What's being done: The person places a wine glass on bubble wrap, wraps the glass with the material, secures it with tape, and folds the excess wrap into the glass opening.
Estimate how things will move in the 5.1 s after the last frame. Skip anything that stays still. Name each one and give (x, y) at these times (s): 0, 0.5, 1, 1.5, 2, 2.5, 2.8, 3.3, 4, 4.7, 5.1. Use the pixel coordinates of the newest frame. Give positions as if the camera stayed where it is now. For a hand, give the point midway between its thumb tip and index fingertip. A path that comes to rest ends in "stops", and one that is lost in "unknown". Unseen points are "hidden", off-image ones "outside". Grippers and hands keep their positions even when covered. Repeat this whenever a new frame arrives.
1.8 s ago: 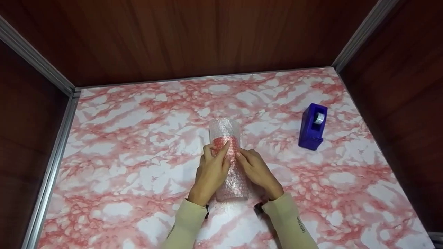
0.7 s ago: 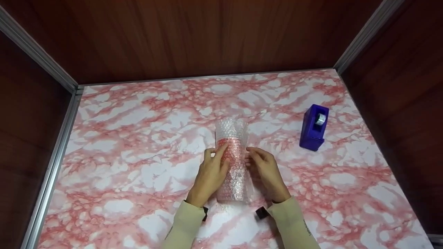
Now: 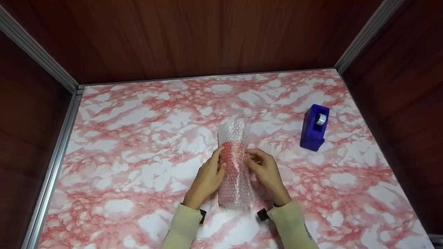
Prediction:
left hand: (228, 152) (228, 156) (228, 157) (225, 156) (242, 158) stops
right hand: (248, 153) (244, 155) (244, 157) (242, 157) (242, 157) (242, 157) (243, 157) (277, 143) (325, 131) stops

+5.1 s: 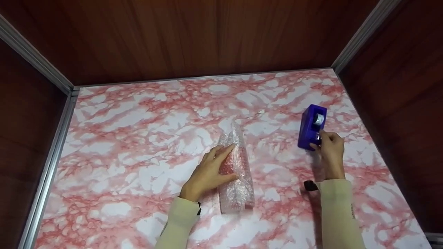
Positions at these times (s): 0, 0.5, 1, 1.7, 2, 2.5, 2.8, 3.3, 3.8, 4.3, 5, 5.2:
piece of clear tape: hidden hidden (315, 147) (312, 142) (311, 144) (301, 148) (295, 149) (284, 152) (256, 157) (235, 161) hidden hidden
right hand: (324, 131) (324, 138) (324, 144) (315, 142) (313, 143) (304, 145) (299, 144) (288, 145) (259, 154) (240, 161) (238, 156) (240, 153)

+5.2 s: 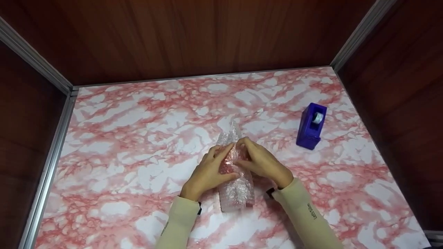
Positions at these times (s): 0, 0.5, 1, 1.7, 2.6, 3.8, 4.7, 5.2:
red wine glass: (232, 159) (233, 159) (233, 158) (231, 158) (232, 159) (236, 141) (237, 147) (236, 148)
bubble wrap sheet: (235, 166) (235, 166) (234, 166) (233, 166) (233, 167) (235, 144) stops
left hand: (240, 156) (239, 156) (235, 150) (224, 149) (229, 151) (230, 141) (227, 150) (228, 155)
right hand: (238, 152) (243, 147) (242, 148) (242, 153) (240, 153) (246, 143) (250, 149) (251, 154)

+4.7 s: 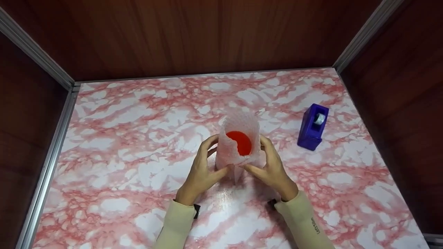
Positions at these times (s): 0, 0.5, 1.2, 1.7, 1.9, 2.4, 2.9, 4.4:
left hand: (229, 149) (229, 154) (232, 157) (231, 157) (231, 158) (233, 158) (233, 151) (237, 154)
right hand: (251, 148) (253, 153) (251, 153) (248, 154) (247, 154) (249, 157) (249, 157) (248, 152)

